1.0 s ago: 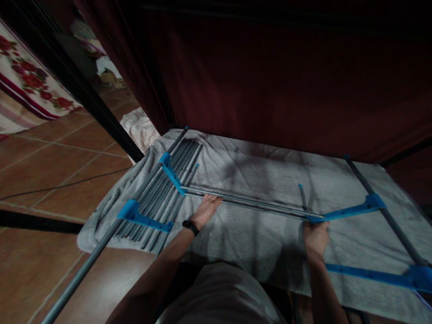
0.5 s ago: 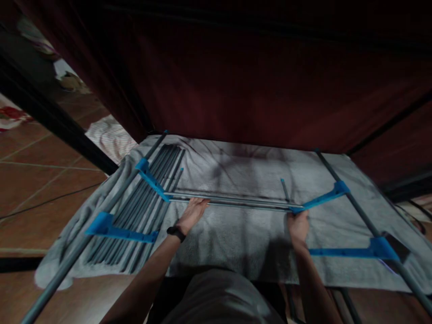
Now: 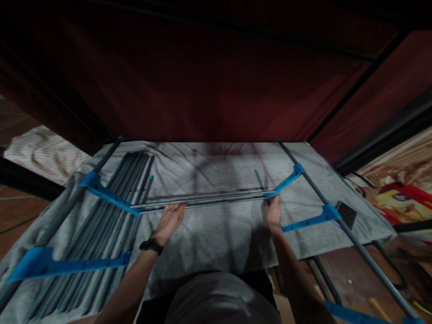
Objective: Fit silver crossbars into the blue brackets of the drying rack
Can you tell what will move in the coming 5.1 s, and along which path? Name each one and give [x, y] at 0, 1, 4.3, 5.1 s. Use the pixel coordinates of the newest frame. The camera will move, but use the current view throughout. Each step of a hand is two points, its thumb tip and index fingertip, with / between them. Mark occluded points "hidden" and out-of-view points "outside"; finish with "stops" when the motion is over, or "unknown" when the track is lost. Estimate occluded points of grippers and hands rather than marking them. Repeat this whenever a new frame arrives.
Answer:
silver metal crossbar: hidden hidden [39, 173] [236, 114]
left hand: [185, 210]/[188, 207] [191, 206]/[202, 197] [48, 182]/[44, 207] [194, 146]/[194, 144]
right hand: [267, 202]/[270, 196] [250, 220]/[250, 209] stops

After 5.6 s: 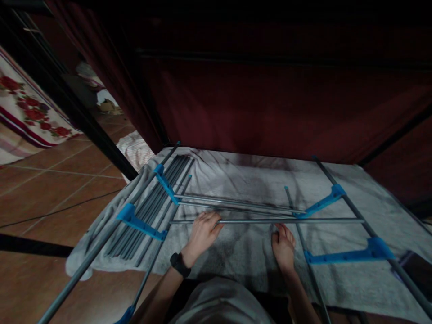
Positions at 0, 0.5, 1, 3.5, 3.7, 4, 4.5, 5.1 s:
silver metal crossbar: [263, 221] [232, 229] [230, 225] [238, 226] stops
left hand: [221, 223]/[221, 225] [209, 228]/[210, 231] [199, 223]/[203, 221] [206, 223]/[200, 226] [206, 223]/[199, 227] [206, 221]/[199, 227] [205, 221]/[200, 224] [206, 220]/[201, 221]
right hand: [276, 235]/[274, 227] [281, 239]/[280, 231] [292, 235]/[292, 236] unknown

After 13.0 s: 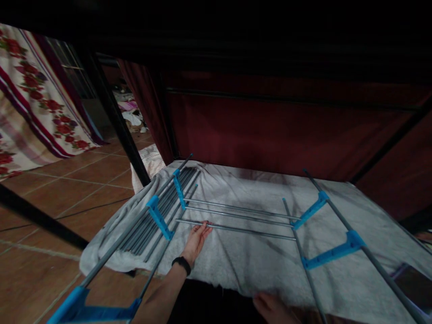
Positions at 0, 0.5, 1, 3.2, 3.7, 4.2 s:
silver metal crossbar: [235, 229] [232, 228] [232, 229] [241, 236] stops
left hand: [207, 224]/[203, 226] [207, 223]/[203, 224] [203, 224]/[203, 223] [183, 222]/[184, 219] [200, 223]/[200, 223] [211, 223]/[206, 226]

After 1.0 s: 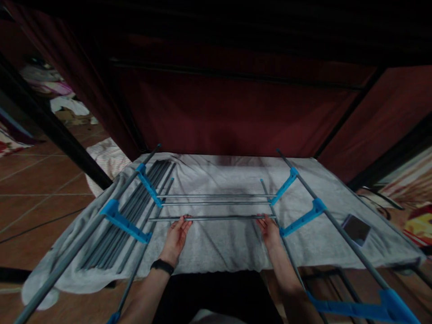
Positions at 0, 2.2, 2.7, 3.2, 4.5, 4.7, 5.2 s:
silver metal crossbar: [215, 218] [224, 222] [223, 220] [223, 220] [214, 218] stops
left hand: [184, 219]/[183, 219] [160, 222]/[161, 219] [180, 219]/[180, 219] [191, 217]/[187, 221] [193, 220]/[188, 222] stops

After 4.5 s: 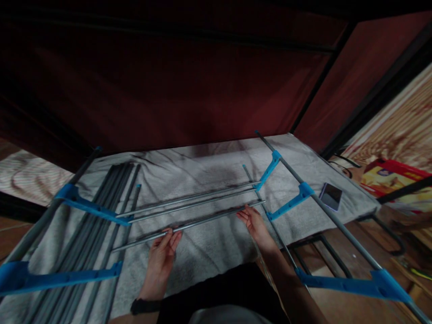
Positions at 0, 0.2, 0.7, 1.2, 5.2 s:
right hand: [245, 206]/[248, 210] [245, 206]/[247, 207] [245, 204]/[248, 209] [245, 205]/[248, 210] [244, 215]/[245, 212]

